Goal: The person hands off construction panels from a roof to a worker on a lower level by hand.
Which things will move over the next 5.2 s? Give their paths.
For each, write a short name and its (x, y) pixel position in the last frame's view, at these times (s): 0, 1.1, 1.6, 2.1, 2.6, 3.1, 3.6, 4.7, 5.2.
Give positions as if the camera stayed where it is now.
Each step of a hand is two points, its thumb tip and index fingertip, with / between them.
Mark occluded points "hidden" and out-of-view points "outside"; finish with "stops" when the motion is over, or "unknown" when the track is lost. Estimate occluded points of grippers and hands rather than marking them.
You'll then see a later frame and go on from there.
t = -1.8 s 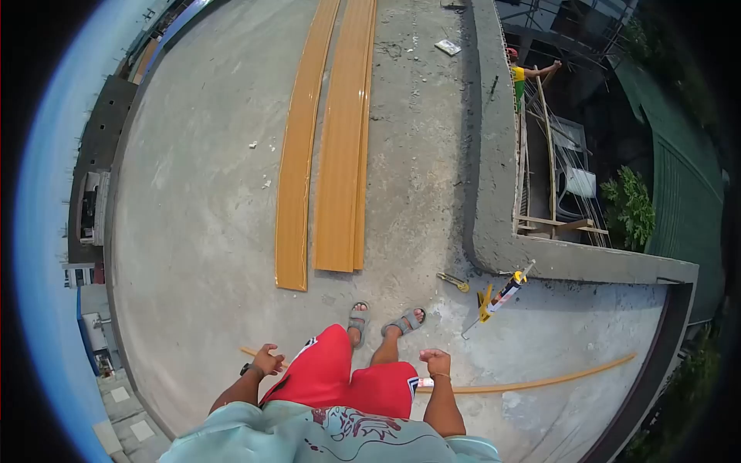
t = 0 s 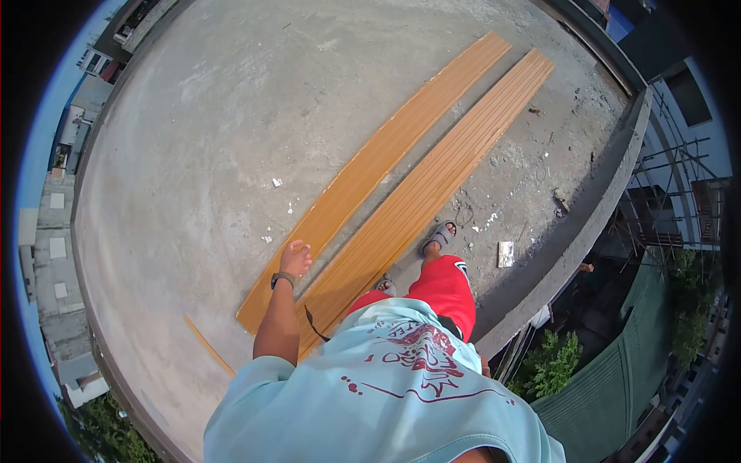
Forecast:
long wood-look fluted panel with glue lines: (368, 166) (368, 166) (368, 166) (368, 166) (368, 166) (281, 281) (298, 254) (271, 223) (270, 223)
left hand: (308, 244)/(301, 241) (314, 18)/(313, 21) (299, 69)/(302, 70) (280, 112)/(285, 111) (259, 194)/(270, 189) (174, 184)/(176, 176) (166, 201)/(166, 193) (209, 176)/(214, 172) (196, 148)/(205, 173)
right hand: (463, 347)/(466, 345) (342, 208)/(340, 216) (193, 210)/(196, 219) (171, 184)/(174, 183) (171, 273)/(175, 271) (249, 327)/(248, 328) (254, 336)/(256, 330) (168, 379)/(180, 379) (108, 363)/(121, 370)

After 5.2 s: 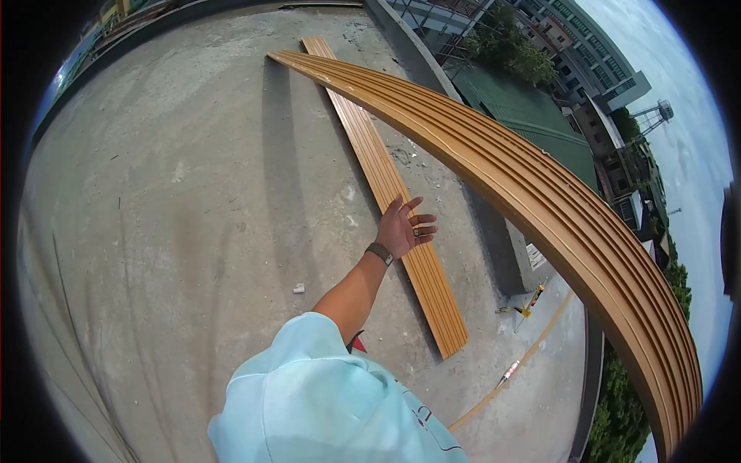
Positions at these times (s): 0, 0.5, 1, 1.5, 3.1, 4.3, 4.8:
long wood-look fluted panel with glue lines: (486, 156) (449, 208) (386, 248) (388, 240) (420, 213) (390, 139) (363, 84)
left hand: (398, 193)/(422, 200) (327, 171)/(377, 162) (300, 175)/(327, 173) (317, 177)/(331, 178) (367, 146)/(377, 152) (370, 125)/(394, 150) (308, 65)/(329, 85)
right hand: (577, 401)/(569, 397) (589, 442)/(576, 440) outside outside (605, 449)/(601, 457) (509, 274)/(508, 296) (551, 236)/(554, 274)

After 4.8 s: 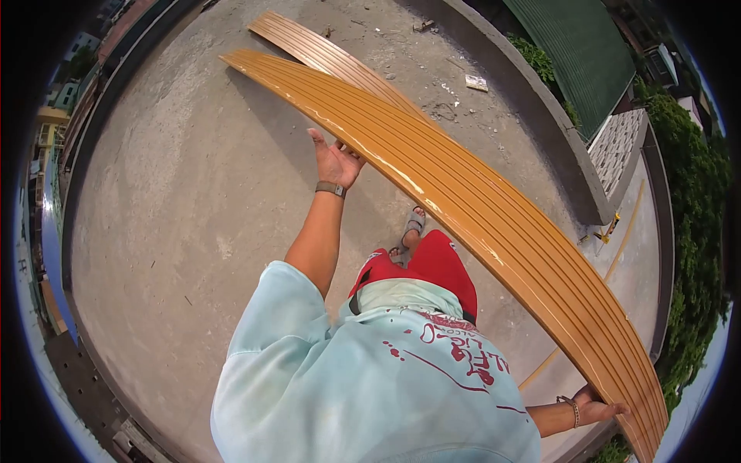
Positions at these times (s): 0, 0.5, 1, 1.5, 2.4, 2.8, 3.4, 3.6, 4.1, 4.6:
long wood-look fluted panel with glue lines: (440, 179) (401, 89) (364, 74) (341, 73) (303, 5) (313, 32) outside outside outside outside
left hand: (307, 131)/(350, 129) (280, 58)/(299, 60) (311, 41)/(322, 50) (313, 37)/(319, 55) outside (242, 1)/(247, 13) outside outside unknown
right hand: (631, 408)/(634, 382) (663, 395)/(670, 367) (682, 324)/(661, 335) (622, 271)/(601, 286) (536, 160)/(524, 176) (554, 171)/(545, 186) (523, 81)/(518, 103) (491, 30)/(487, 52) outside outside

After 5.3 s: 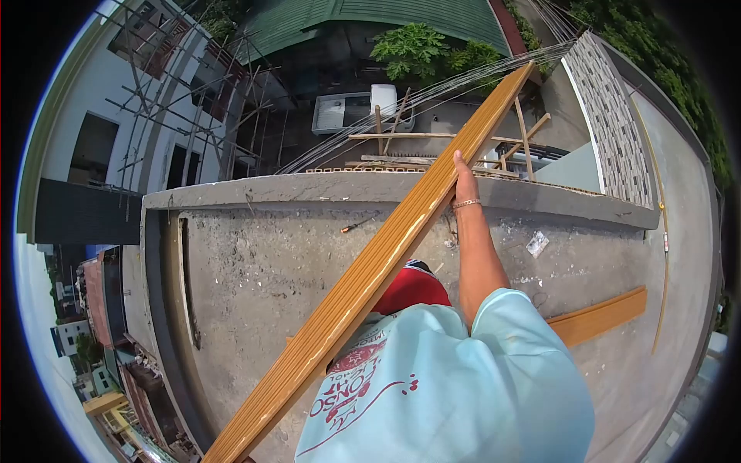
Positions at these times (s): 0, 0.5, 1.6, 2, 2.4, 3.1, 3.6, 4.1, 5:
long wood-look fluted panel with glue lines: (365, 278) (318, 206) (292, 170) (256, 210) (207, 269) (224, 205) (238, 175) (244, 175) (255, 182)
right hand: (459, 147)/(447, 155) (391, 118)/(382, 133) (327, 132)/(325, 150) (306, 141)/(306, 150) (263, 120)/(271, 126) (295, 79)/(310, 87) (313, 82)/(321, 90) (333, 79)/(345, 92) (330, 68)/(341, 77)

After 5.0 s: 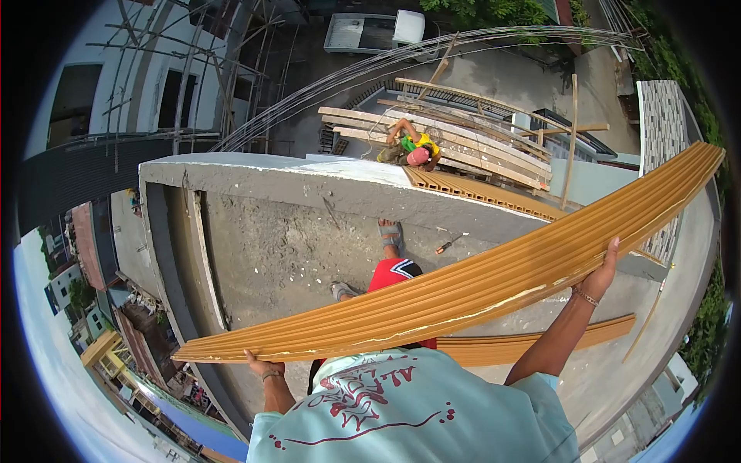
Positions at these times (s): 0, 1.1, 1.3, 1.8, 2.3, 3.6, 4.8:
long wood-look fluted panel with glue lines: (446, 299) (446, 294) (436, 301) (432, 302) (431, 301) (436, 303) (427, 311)

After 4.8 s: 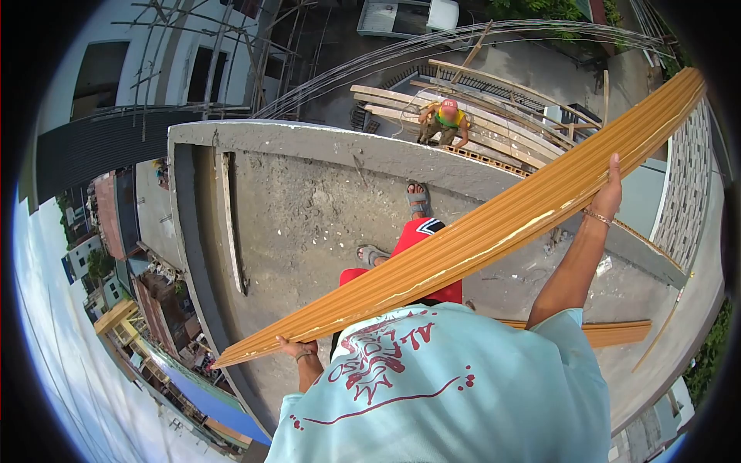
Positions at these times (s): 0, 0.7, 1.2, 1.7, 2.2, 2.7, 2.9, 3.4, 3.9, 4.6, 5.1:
long wood-look fluted panel with glue lines: (452, 252) (363, 282) (292, 265) (272, 191) (254, 151) (248, 127) (244, 129) (240, 129) (292, 108) (276, 89) (241, 50)
left hand: (275, 336)/(285, 323) (212, 386)/(214, 369) (122, 400)/(121, 380) (75, 369)/(75, 358) (53, 312)/(49, 311) (63, 244)/(57, 241) (82, 229)/(70, 234) (44, 259)/(40, 264) (80, 210)/(70, 212) (202, 100)/(189, 97) (292, 78)/(267, 75)
right hand: (617, 153)/(605, 149) (548, 155)/(532, 141) (451, 154)/(429, 143) (396, 145)/(375, 132) (389, 132)/(367, 117) (339, 115)/(317, 109) (341, 113)/(320, 105) (346, 118)/(329, 108) (387, 111)/(373, 99) (403, 95)/(396, 114) (206, 115)/(191, 65)

